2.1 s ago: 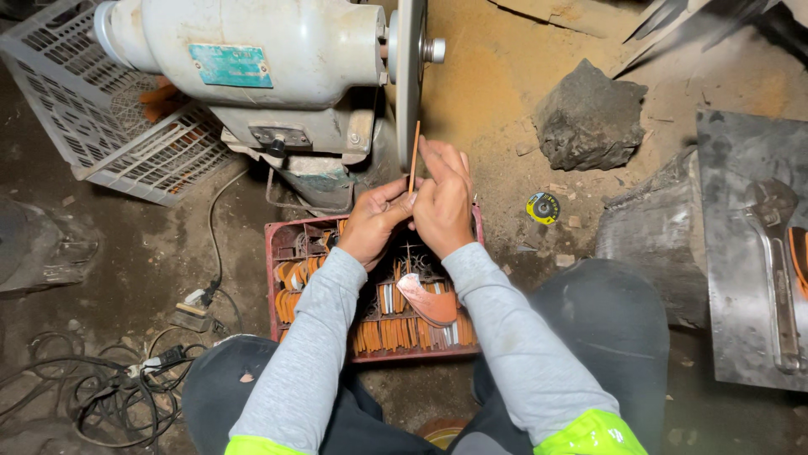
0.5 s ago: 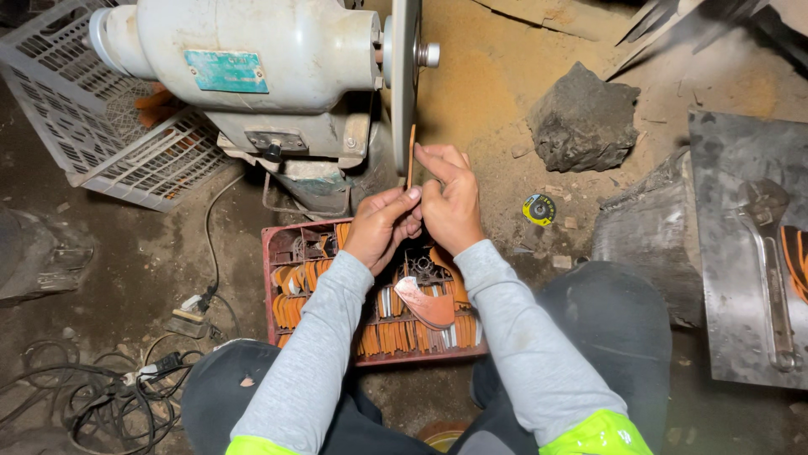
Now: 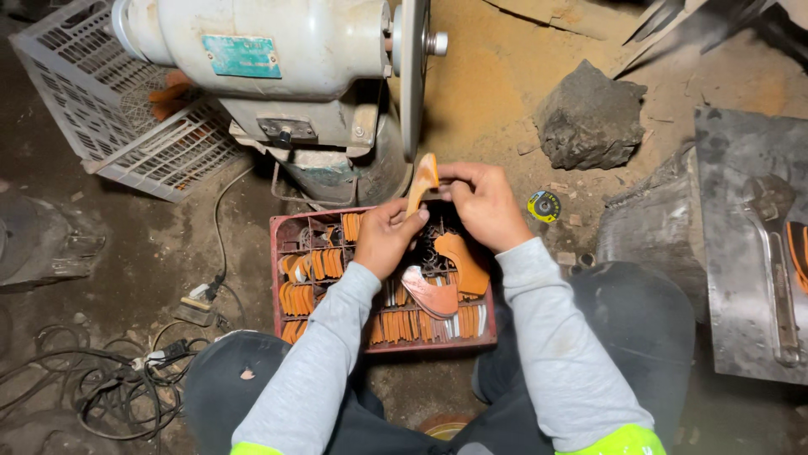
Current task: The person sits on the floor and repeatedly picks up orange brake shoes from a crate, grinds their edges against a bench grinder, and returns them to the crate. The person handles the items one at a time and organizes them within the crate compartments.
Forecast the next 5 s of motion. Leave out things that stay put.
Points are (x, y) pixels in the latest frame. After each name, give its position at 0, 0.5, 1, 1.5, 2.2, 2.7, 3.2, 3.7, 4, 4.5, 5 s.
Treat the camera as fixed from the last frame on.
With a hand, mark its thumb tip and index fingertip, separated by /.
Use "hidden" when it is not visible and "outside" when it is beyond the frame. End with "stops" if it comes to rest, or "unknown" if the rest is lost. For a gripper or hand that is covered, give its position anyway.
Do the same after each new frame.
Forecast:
orange curved brake shoe: (420, 185) (420, 147) (422, 167) (409, 199) (463, 271) stops
orange curved brake shoe: (431, 294) (431, 294) (431, 294) (431, 294) (433, 301) (433, 288) (434, 211) (416, 148) (414, 179) (419, 158) (418, 164)
left hand: (426, 214)/(428, 211) (421, 184)/(429, 192) (430, 202)/(434, 199) (420, 218)/(414, 206) (408, 307)/(417, 268) (412, 295)/(417, 272) (432, 250)/(426, 232) (420, 186)/(427, 181) (423, 221)/(423, 207) (424, 203)/(427, 190) (417, 204)/(428, 195)
right hand: (455, 187)/(434, 175) (442, 176)/(427, 144) (447, 178)/(430, 159) (447, 200)/(421, 194) (484, 256)/(485, 249) (472, 251)/(484, 250) (444, 204)/(438, 197) (435, 170)/(423, 137) (441, 189)/(421, 166) (441, 175)/(426, 142) (436, 192)/(421, 146)

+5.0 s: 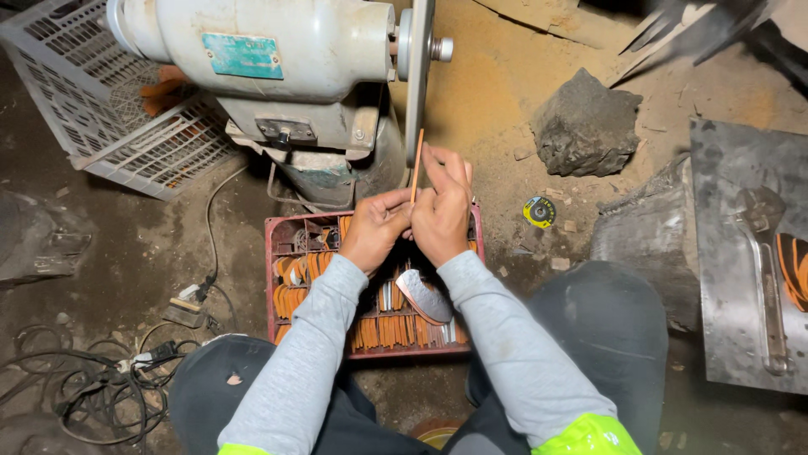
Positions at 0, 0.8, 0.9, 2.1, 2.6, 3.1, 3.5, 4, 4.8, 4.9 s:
orange curved brake shoe: (417, 167) (430, 223) (426, 202) (420, 181) (404, 201) (430, 246) (458, 272) (456, 274) hidden hidden
orange curved brake shoe: (423, 297) (423, 297) (423, 297) (423, 297) (423, 297) (423, 297) (432, 306) (433, 296) (441, 228) (439, 224)
left hand: (415, 208)/(426, 198) (430, 251)/(409, 203) (429, 239)/(416, 211) (425, 215)/(423, 198) (414, 237)/(414, 210) (436, 280)/(432, 247) (398, 305)/(423, 280) (410, 304)/(417, 282) (443, 268)/(418, 226) (439, 264)/(423, 227)
right hand: (435, 195)/(420, 149) (441, 219)/(438, 202) (451, 185)/(438, 182) (448, 186)/(427, 172) (437, 203)/(414, 195) (438, 244)/(430, 234) (467, 260)/(465, 252) (465, 261)/(471, 251) (439, 232)/(453, 225) (436, 227)/(451, 216)

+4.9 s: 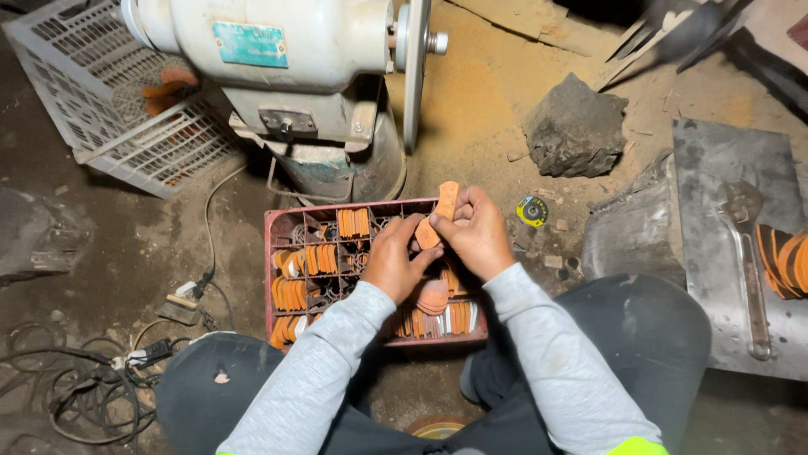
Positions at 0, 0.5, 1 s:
orange curved brake shoe: (438, 215) (417, 151) (417, 147)
left hand: (437, 253)/(422, 217) (421, 192)/(428, 180) (418, 186)/(426, 177)
right hand: (435, 216)/(450, 206) (435, 171)/(425, 134) (434, 173)/(420, 134)

